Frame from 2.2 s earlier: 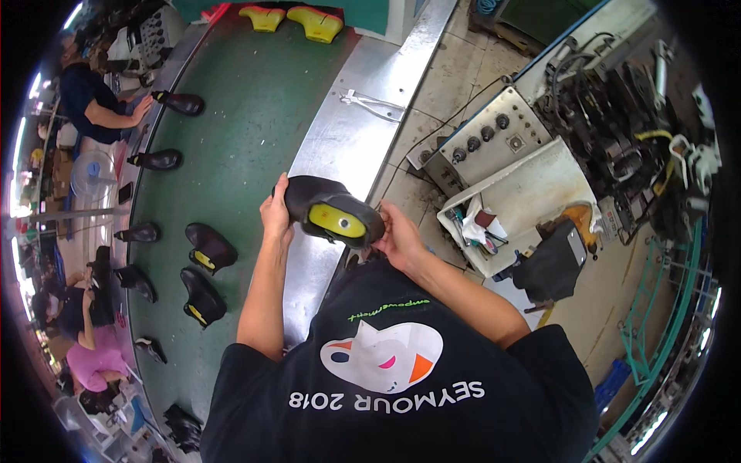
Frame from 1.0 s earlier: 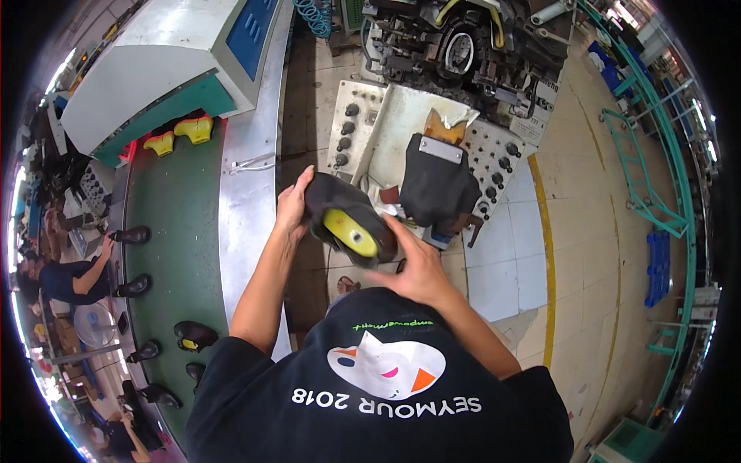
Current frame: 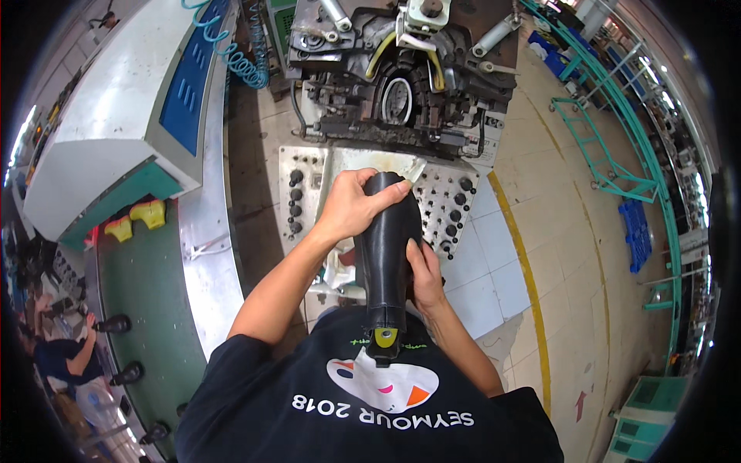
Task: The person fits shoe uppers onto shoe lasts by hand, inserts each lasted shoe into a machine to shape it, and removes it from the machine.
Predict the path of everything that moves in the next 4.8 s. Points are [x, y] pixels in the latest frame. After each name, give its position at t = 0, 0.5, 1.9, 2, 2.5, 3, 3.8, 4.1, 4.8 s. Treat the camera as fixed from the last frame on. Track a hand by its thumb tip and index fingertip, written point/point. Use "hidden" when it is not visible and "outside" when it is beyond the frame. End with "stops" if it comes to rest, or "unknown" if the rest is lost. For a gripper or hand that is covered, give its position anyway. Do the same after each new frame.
black leather shoe on yellow last: [388, 255] [404, 140] [399, 133] [400, 134] [399, 136] [402, 140] [400, 140] [401, 146] [406, 135]
left hand: [412, 191]/[399, 197] [389, 100]/[411, 125] [377, 129]/[391, 135] [375, 129]/[392, 135] [388, 106]/[404, 126] [385, 106]/[403, 130] [358, 163]/[374, 184] [326, 249]/[343, 266] [319, 339]/[318, 347]
right hand: [416, 239]/[406, 233] [431, 122]/[415, 125] [431, 137]/[418, 140] [432, 137]/[418, 140] [428, 122]/[411, 135] [429, 123]/[411, 133] [443, 155]/[435, 166] [426, 153]/[420, 158] [430, 144]/[408, 146]

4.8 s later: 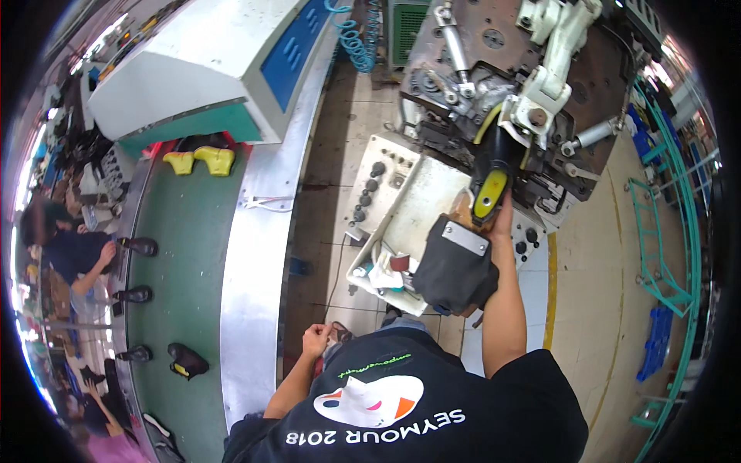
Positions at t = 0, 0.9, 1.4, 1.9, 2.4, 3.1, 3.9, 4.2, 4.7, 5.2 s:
black leather shoe on yellow last: [497, 168] [500, 158] [498, 160] [497, 161] [494, 169] [506, 162] [234, 312] [234, 331] [224, 335] [184, 341]
left hand: [337, 324]/[332, 331] [324, 336]/[320, 343] [325, 343]/[319, 348] [329, 341]/[324, 346] [337, 335]/[332, 342] [325, 319]/[326, 323] [246, 300]/[244, 297] [236, 316]/[241, 319] [230, 323]/[236, 326] [197, 330]/[194, 341]
right hand: [516, 184]/[494, 178] [516, 176]/[501, 164] [513, 175]/[496, 166] [515, 177]/[495, 169] [512, 181]/[491, 175] [526, 179]/[510, 171] [263, 301]/[278, 309] [231, 295]/[243, 305] [222, 304]/[239, 312] [286, 263]/[292, 264]

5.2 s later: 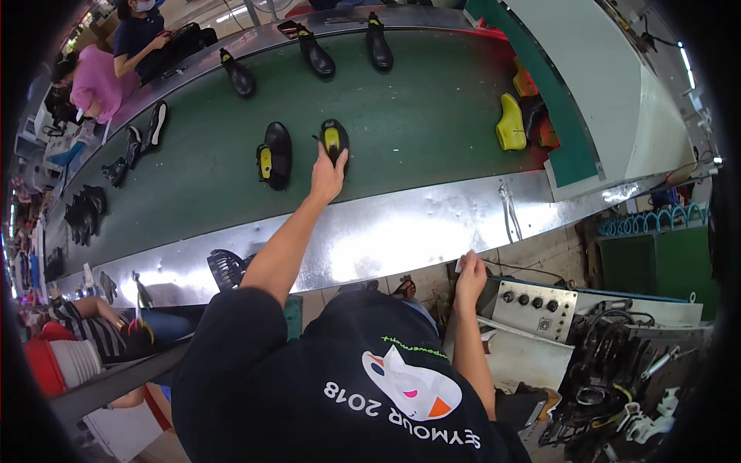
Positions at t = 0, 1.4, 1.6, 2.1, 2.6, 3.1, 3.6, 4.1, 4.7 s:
yellow shoe last: [511, 123] [474, 168] [463, 197] [442, 245] [441, 248] stops
black leather shoe upper: [535, 119] [535, 119] [535, 119] [535, 119] [535, 119] [528, 120] [487, 138] [466, 253] [459, 285]
left hand: [354, 156]/[329, 148] [420, 212]/[404, 199] [438, 151]/[426, 155] [448, 201]/[444, 203] [442, 216]/[429, 217] [432, 223]/[419, 213] [493, 177]/[492, 154] [463, 220]/[461, 209] [454, 252]/[448, 247]
right hand: [478, 255]/[472, 256] [494, 191]/[479, 195] [486, 249]/[464, 231] [430, 289]/[445, 279] [452, 287]/[461, 279] [527, 153]/[535, 145] [519, 153]/[513, 165] [486, 277]/[461, 261] [462, 300]/[452, 287]

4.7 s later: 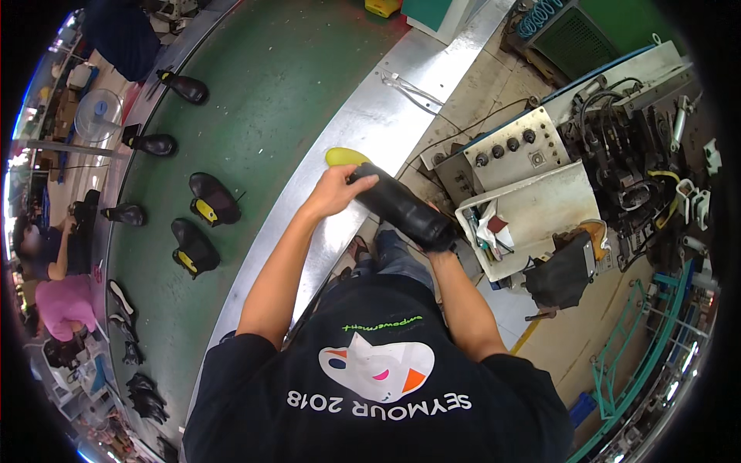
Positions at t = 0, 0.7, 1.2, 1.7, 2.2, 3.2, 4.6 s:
yellow shoe last: [376, 185] [380, 198] [368, 181] [355, 175] [416, 182] [483, 186] [547, 292]
black leather shoe upper: [403, 208] [371, 169] [371, 157] [375, 189] [481, 272] [563, 253] [666, 295]
left hand: [376, 182]/[372, 181] [341, 149]/[330, 160] [338, 137]/[335, 152] [348, 161]/[355, 167] [413, 137]/[422, 152] [482, 131]/[481, 139] [622, 251]/[608, 236]
right hand: [438, 204]/[418, 202] [403, 187]/[394, 188] [413, 175]/[407, 182] [420, 218]/[438, 198] [445, 257]/[494, 228] [501, 252]/[543, 232] [588, 272]/[581, 264]

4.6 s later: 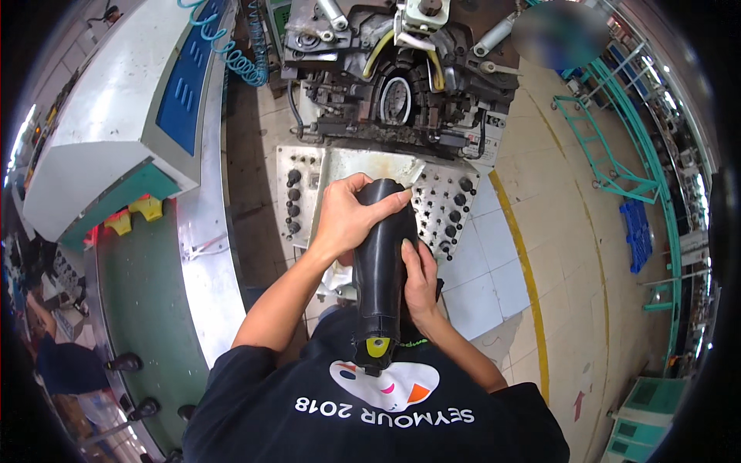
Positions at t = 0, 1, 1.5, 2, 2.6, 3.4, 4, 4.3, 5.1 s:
yellow shoe last: [379, 313] [405, 160] [406, 156] [398, 165] [396, 171] [396, 176] [394, 170] [395, 160] [399, 163]
black leather shoe upper: [381, 266] [400, 128] [400, 129] [396, 134] [397, 136] [398, 141] [397, 136] [396, 131] [399, 141]
left hand: [409, 198]/[387, 201] [385, 101]/[378, 114] [388, 95]/[394, 117] [381, 113]/[390, 133] [377, 123]/[396, 132] [383, 112]/[398, 130] [377, 108]/[394, 133] [374, 136]/[378, 164] [320, 316]/[327, 326]
right hand: [413, 245]/[402, 244] [426, 112]/[411, 115] [427, 109]/[413, 114] [426, 123]/[413, 132] [432, 132]/[414, 133] [429, 124]/[409, 134] [432, 117]/[414, 131] [434, 135]/[424, 145] [425, 145]/[402, 147]

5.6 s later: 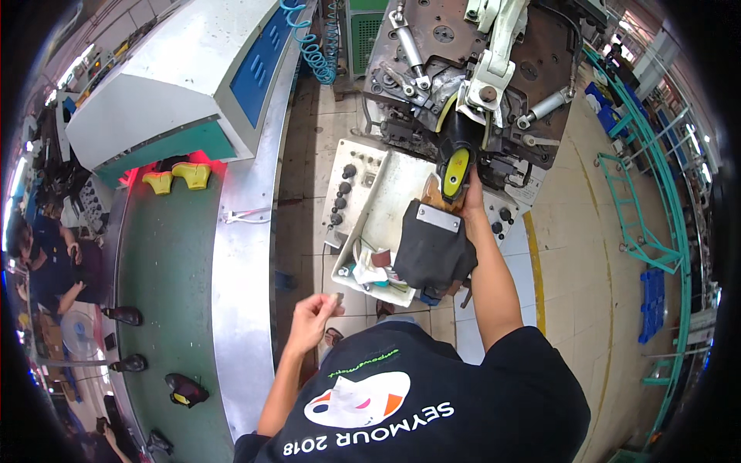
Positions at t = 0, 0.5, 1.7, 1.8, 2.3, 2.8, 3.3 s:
yellow shoe last: [457, 168] [461, 159] [464, 159] [459, 156] [455, 163] [461, 164] [356, 210]
black leather shoe upper: [460, 150] [464, 141] [465, 142] [459, 139] [458, 145] [461, 146] [356, 213]
left hand: [341, 303]/[345, 311] outside outside outside [364, 308]/[359, 295] [344, 325]/[332, 312] [326, 314]/[303, 279]
right hand: [480, 160]/[458, 158] [482, 153]/[465, 150] [484, 153]/[467, 149] [479, 150]/[461, 147] [479, 155]/[457, 154] [483, 156]/[465, 151] [385, 208]/[363, 215]

